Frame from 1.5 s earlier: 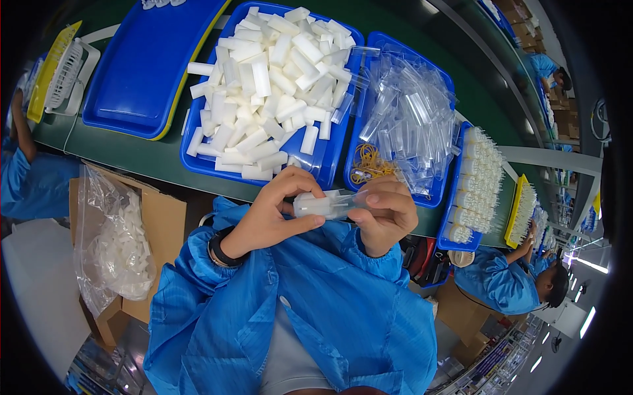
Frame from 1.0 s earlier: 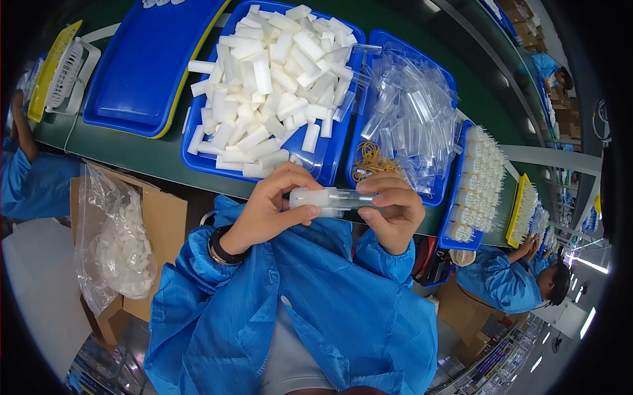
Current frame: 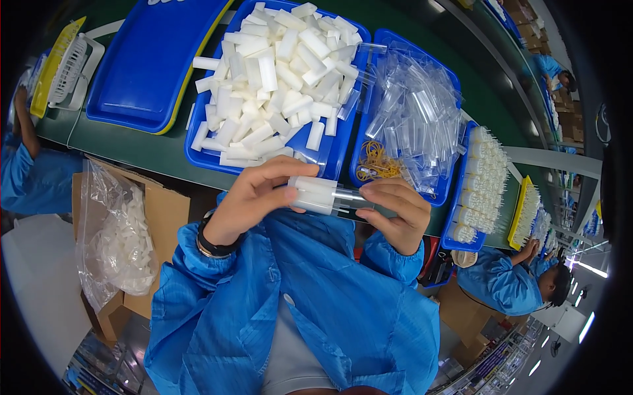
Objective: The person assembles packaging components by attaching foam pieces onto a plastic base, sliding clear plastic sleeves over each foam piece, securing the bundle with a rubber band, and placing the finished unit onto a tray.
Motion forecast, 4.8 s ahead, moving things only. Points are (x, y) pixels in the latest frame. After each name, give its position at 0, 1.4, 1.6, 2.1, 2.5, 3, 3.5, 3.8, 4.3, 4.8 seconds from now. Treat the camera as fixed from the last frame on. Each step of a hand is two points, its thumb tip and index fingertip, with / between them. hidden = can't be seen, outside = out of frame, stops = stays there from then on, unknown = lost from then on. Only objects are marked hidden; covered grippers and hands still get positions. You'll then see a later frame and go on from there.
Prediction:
foam bundle on plastic base: (313, 195) (324, 201) (325, 201) (323, 196) (321, 199) (318, 199) (319, 200) (318, 198) (317, 198) (311, 195)
clear plastic sleeve: hidden hidden (432, 161) (370, 187) (350, 195) (345, 200) stops
left hand: (301, 193)/(314, 173) (315, 219)/(322, 183) (316, 221)/(324, 183) (317, 215)/(328, 181) (319, 213)/(327, 184) (320, 212)/(324, 191) (319, 213)/(323, 192) (318, 211)/(322, 190) (320, 206)/(322, 192) (311, 200)/(318, 181)
right hand: (355, 216)/(366, 193) (416, 151)/(435, 138) (422, 151)/(439, 138) (384, 198)/(383, 190) (364, 203)/(365, 194) (350, 211)/(373, 174) (352, 217)/(359, 196) (356, 211)/(365, 185) (352, 210)/(368, 189) (351, 209)/(361, 188)

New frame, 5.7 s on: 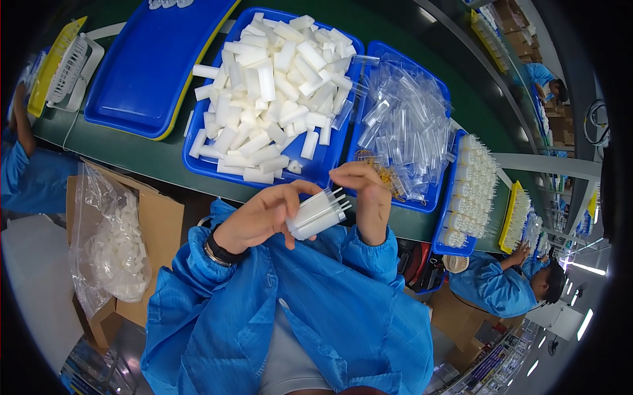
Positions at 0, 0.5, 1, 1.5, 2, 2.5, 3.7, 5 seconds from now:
foam bundle on plastic base: (315, 214) (284, 198) (283, 193) (296, 204) (300, 206) (287, 203) (301, 204) (303, 216)
yellow rubber band: hidden hidden (368, 181) (384, 189) (343, 202) (295, 217) (285, 209) (287, 207)
left hand: (284, 210)/(297, 208) (287, 220)/(305, 172) (292, 216)/(303, 173) (313, 224)/(312, 196) (316, 227)/(316, 190) (305, 221)/(299, 152) (310, 227)/(301, 161) (318, 232)/(319, 200)
right hand: (341, 191)/(332, 183) (380, 179)/(382, 175) (370, 185)/(374, 182) (396, 184)/(395, 182) (347, 224)/(346, 197) (320, 216)/(323, 191) (301, 224)/(309, 175) (291, 234)/(300, 193)

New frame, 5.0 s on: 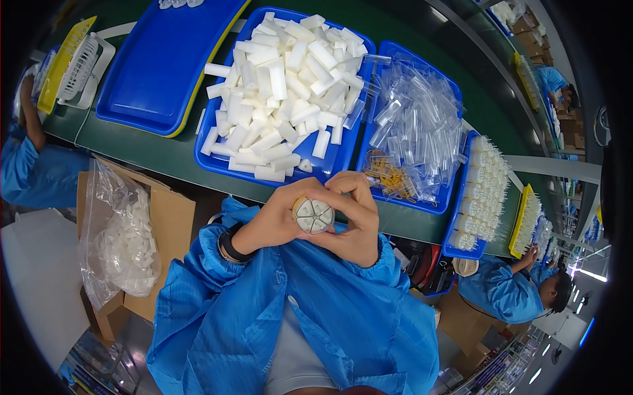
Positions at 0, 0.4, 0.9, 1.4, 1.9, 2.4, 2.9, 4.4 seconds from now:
foam bundle on plastic base: (314, 214) (341, 203) (490, 266) (475, 246) stops
yellow rubber band: (298, 205) (335, 190) hidden hidden hidden hidden hidden hidden
pronged plastic base: outside outside outside outside outside outside (211, 1) (290, 168)
left hand: (328, 231)/(330, 199) (324, 225)/(330, 182) (318, 229)/(333, 193) (321, 235)/(339, 206) (193, 21)/(189, 5) (210, 3)/outside (207, 22)/(207, 7) (277, 182)/(278, 146)
right hand: (301, 232)/(311, 191) (336, 218)/(361, 188) (486, 257)/(497, 265) (478, 249)/(479, 243) (494, 240)/(495, 228) (444, 192)/(440, 188) (369, 143)/(376, 124) (368, 178)/(373, 164)

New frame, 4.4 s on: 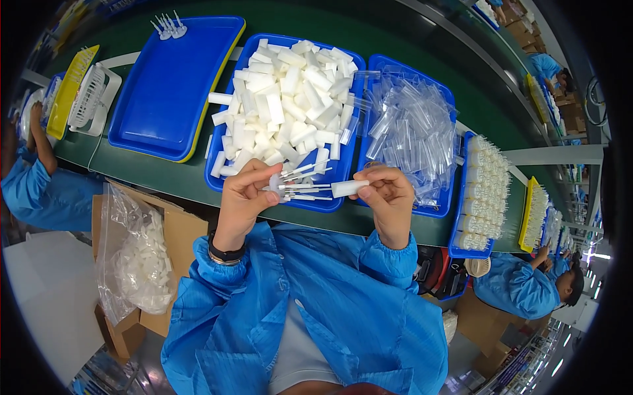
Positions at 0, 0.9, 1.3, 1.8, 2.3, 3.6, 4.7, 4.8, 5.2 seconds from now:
pronged plastic base: (292, 185) (302, 191) (299, 192) (277, 184) (283, 183) (287, 188) (296, 200) (278, 188) (275, 179)
white foam piece: (348, 188) (332, 197) (313, 199) (282, 185) (292, 195) (298, 203) (309, 213) (289, 199) hidden
white foam piece: hidden hidden hidden hidden hidden (339, 169) (309, 196) (289, 180) hidden
left hand: (280, 198)/(279, 165) (295, 206)/(297, 176) (294, 207)/(295, 176) (260, 191)/(269, 167) (274, 196)/(277, 166) (280, 206)/(281, 173) (289, 211)/(293, 173) (270, 199)/(278, 163) (260, 187)/(265, 161)
right hand: (364, 187)/(367, 174) (349, 205)/(346, 190) (345, 208)/(342, 191) (333, 171)/(322, 155) (326, 175)/(320, 159) (354, 178)/(356, 169) (343, 200)/(341, 180) (335, 189)/(333, 167) (313, 192)/(313, 179)

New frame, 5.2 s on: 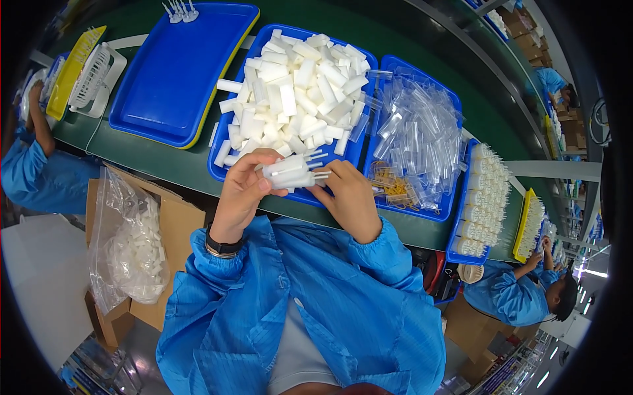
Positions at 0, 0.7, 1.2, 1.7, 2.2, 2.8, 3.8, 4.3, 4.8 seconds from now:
pronged plastic base: (283, 174) (292, 183) (300, 190) (304, 199) (271, 170) (276, 175) (293, 185) (306, 205) (305, 206)
white foam piece: hidden (356, 177) (354, 186) (317, 196) hidden hidden hidden hidden hidden
white foam piece: hidden hidden hidden hidden hidden (327, 179) (350, 176) (318, 196) (318, 200)
left hand: (267, 181)/(273, 154) (283, 197)/(286, 161) (293, 208)/(294, 174) (301, 212)/(308, 177) (257, 179)/(260, 145) (259, 179)/(268, 151) (284, 203)/(281, 171) (297, 219)/(303, 189) (293, 220)/(303, 184)
right hand: (317, 189)/(318, 176) (362, 186)/(368, 175) (360, 203)/(360, 193) (339, 215)/(335, 197) (305, 186)/(304, 166) (332, 183)/(335, 173) (360, 188)/(360, 174) (334, 209)/(329, 193) (337, 161)/(336, 146)

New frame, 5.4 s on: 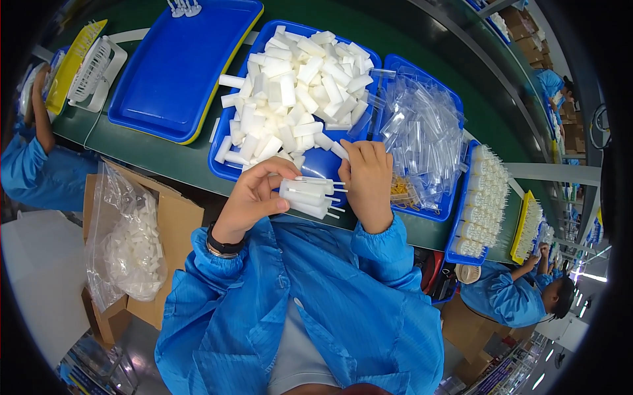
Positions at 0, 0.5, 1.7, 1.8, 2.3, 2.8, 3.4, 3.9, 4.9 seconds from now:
pronged plastic base: (299, 192) (298, 191) (301, 193) (301, 192) (301, 191) (302, 193) (310, 202) (310, 205) (296, 183)
white foam piece: (340, 151) (345, 166) (345, 179) (343, 177) (362, 174) (356, 187) (328, 190) (320, 196) (305, 171)
white foam piece: hidden hidden (326, 176) (326, 176) (326, 176) (326, 176) (326, 176) (326, 176) (347, 174)
left hand: (290, 207)/(293, 177) (290, 203)/(292, 175) (290, 205)/(296, 175) (291, 205)/(299, 170) (290, 208)/(293, 172) (293, 208)/(296, 173) (302, 216)/(306, 183) (304, 217)/(310, 181) (286, 196)/(289, 160)
right hand: (349, 160)/(346, 144) (349, 175)/(347, 163) (351, 187)/(349, 175) (354, 188)/(351, 174) (372, 183)/(370, 171) (369, 200)/(355, 186) (346, 212)/(333, 191) (339, 212)/(335, 189) (352, 183)/(351, 171)

